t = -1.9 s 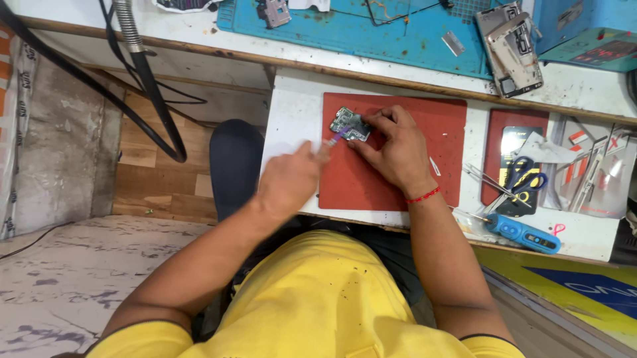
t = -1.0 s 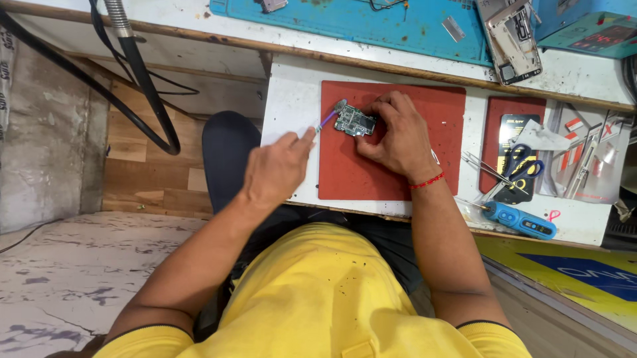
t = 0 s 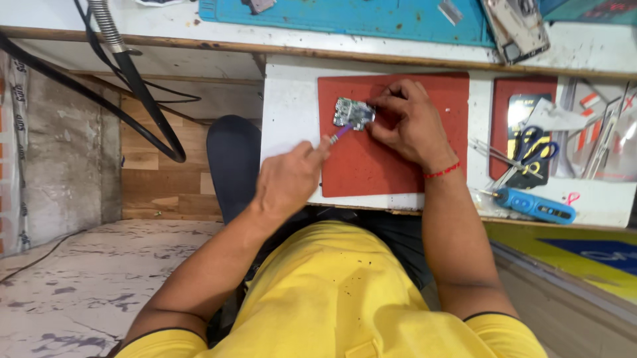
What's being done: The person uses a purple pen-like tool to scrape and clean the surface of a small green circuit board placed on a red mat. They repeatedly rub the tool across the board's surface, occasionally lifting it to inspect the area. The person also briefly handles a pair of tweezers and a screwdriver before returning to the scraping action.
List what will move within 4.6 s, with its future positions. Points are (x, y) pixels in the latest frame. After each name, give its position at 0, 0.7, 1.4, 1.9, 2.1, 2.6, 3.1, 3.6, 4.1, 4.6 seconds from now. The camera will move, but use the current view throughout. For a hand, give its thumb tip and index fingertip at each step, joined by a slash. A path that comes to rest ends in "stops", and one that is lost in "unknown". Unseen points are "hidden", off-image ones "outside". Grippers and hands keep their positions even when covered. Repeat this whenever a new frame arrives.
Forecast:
purple toothbrush: (331, 140) (338, 134) (338, 141) (324, 129) (323, 130) (328, 132) (327, 140) (328, 145) (320, 139) (333, 147)

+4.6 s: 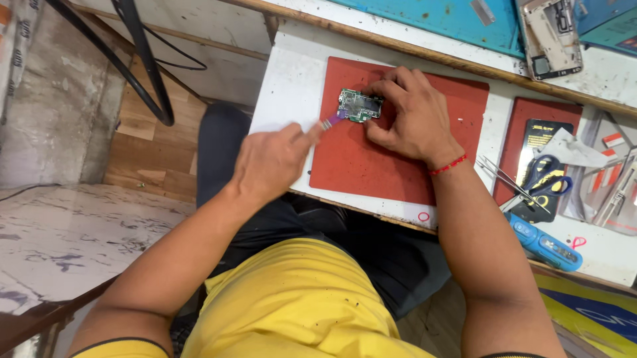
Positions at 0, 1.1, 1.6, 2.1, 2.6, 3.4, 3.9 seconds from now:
purple toothbrush: (325, 125) (318, 119) (319, 119) (331, 120) (341, 133) (404, 87) (364, 111)
small green circuit board: (359, 105) (356, 102) (362, 113) (361, 104) (356, 101) (343, 95) (331, 93)
left hand: (314, 142)/(319, 123) (310, 144)/(315, 125) (314, 148)/(320, 130) (325, 146)/(332, 128) (325, 148)/(329, 128) (345, 119)/(338, 68) (334, 122)/(322, 68)
right hand: (370, 123)/(371, 93) (370, 118)/(373, 96) (379, 123)/(378, 101) (382, 114)/(381, 95) (382, 113)/(378, 94) (405, 89)/(402, 60) (372, 132)/(355, 89)

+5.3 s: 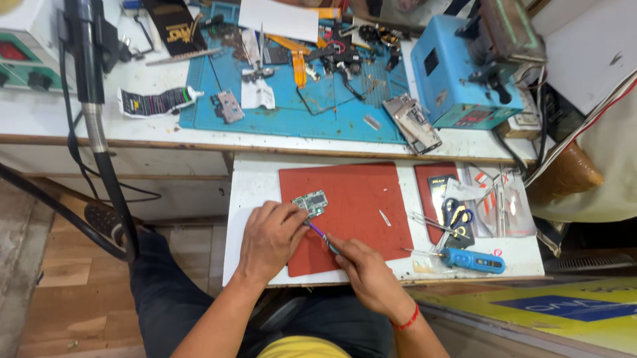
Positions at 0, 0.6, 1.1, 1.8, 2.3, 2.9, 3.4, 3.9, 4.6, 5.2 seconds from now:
purple toothbrush: (325, 239) (333, 251) (325, 254) (336, 226) (333, 212) (331, 221) (331, 214) (329, 223) (324, 216) (318, 214)
small green circuit board: (311, 204) (311, 204) (311, 204) (305, 207) (305, 209) (302, 217) (302, 217) (310, 205) (305, 200) (304, 196)
left hand: (306, 230)/(306, 215) (310, 245)/(310, 228) (306, 243)/(308, 223) (290, 221)/(287, 196) (303, 227)/(292, 196) outside outside (313, 218)/(301, 188) (303, 217)/(298, 190) (300, 215)/(296, 189)
right hand: (339, 259)/(327, 236) (351, 265)/(336, 254) (337, 268)/(321, 247) (340, 250)/(331, 228) (344, 238)/(326, 217) (338, 237)/(332, 221) (338, 232)/(332, 217) (339, 238)/(330, 221) (333, 227)/(323, 210) (330, 228)/(320, 210)

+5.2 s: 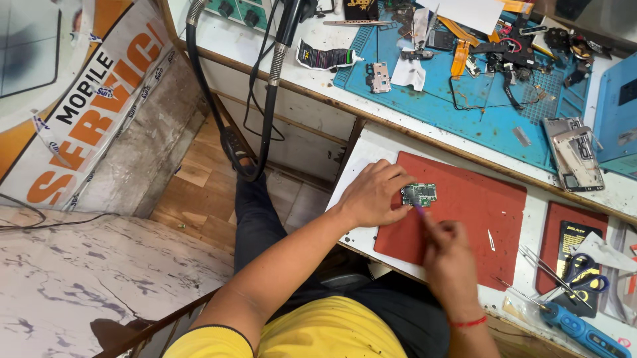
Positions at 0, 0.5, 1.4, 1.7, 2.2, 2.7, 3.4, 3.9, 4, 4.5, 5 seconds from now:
purple toothbrush: (424, 218) (439, 208) (436, 210) (438, 207) (446, 207) (440, 213) (435, 203) (441, 200) (426, 210) (436, 211) (429, 210)
right hand: (431, 236)/(428, 215) (436, 229)/(431, 204) (438, 233)/(429, 207) (439, 234)/(431, 208) (451, 236)/(439, 205) (440, 231)/(431, 204) (432, 223)/(429, 202) (444, 228)/(432, 198) (441, 231)/(426, 201) (437, 231)/(429, 208) (439, 228)/(427, 201)

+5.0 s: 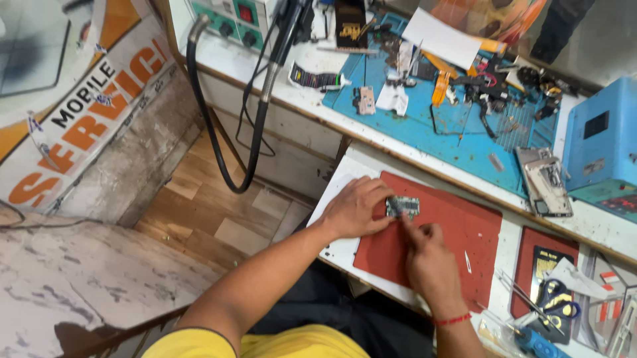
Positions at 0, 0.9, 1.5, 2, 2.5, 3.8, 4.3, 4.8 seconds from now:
right hand: (417, 240)/(406, 214) (416, 243)/(406, 215) (416, 247)/(405, 215) (416, 245)/(405, 213) (420, 251)/(410, 218) (413, 256)/(403, 222) (413, 251)/(403, 218) (403, 254)/(397, 221)

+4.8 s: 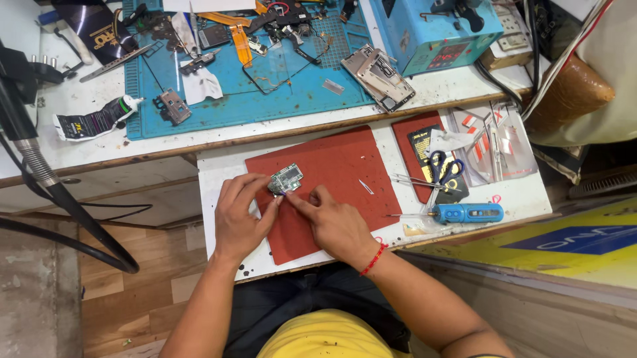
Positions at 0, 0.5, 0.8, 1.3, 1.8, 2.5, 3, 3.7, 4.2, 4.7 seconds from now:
purple toothbrush: (292, 198) (299, 196) (312, 192) (301, 192) (302, 206) (302, 199) (331, 190) (326, 193) (326, 195) (326, 200)
small green circuit board: (286, 179) (282, 183) (282, 183) (282, 183) (281, 190) (302, 174) (303, 176) (302, 186) stops
right hand: (315, 217)/(290, 194) (312, 209)/(294, 191) (325, 210)/(306, 188) (311, 203)/(296, 185) (314, 221)/(296, 201) (323, 215)/(301, 193) (339, 207)/(330, 184) (339, 212)/(322, 188) (337, 214)/(321, 193) (340, 219)/(319, 195)

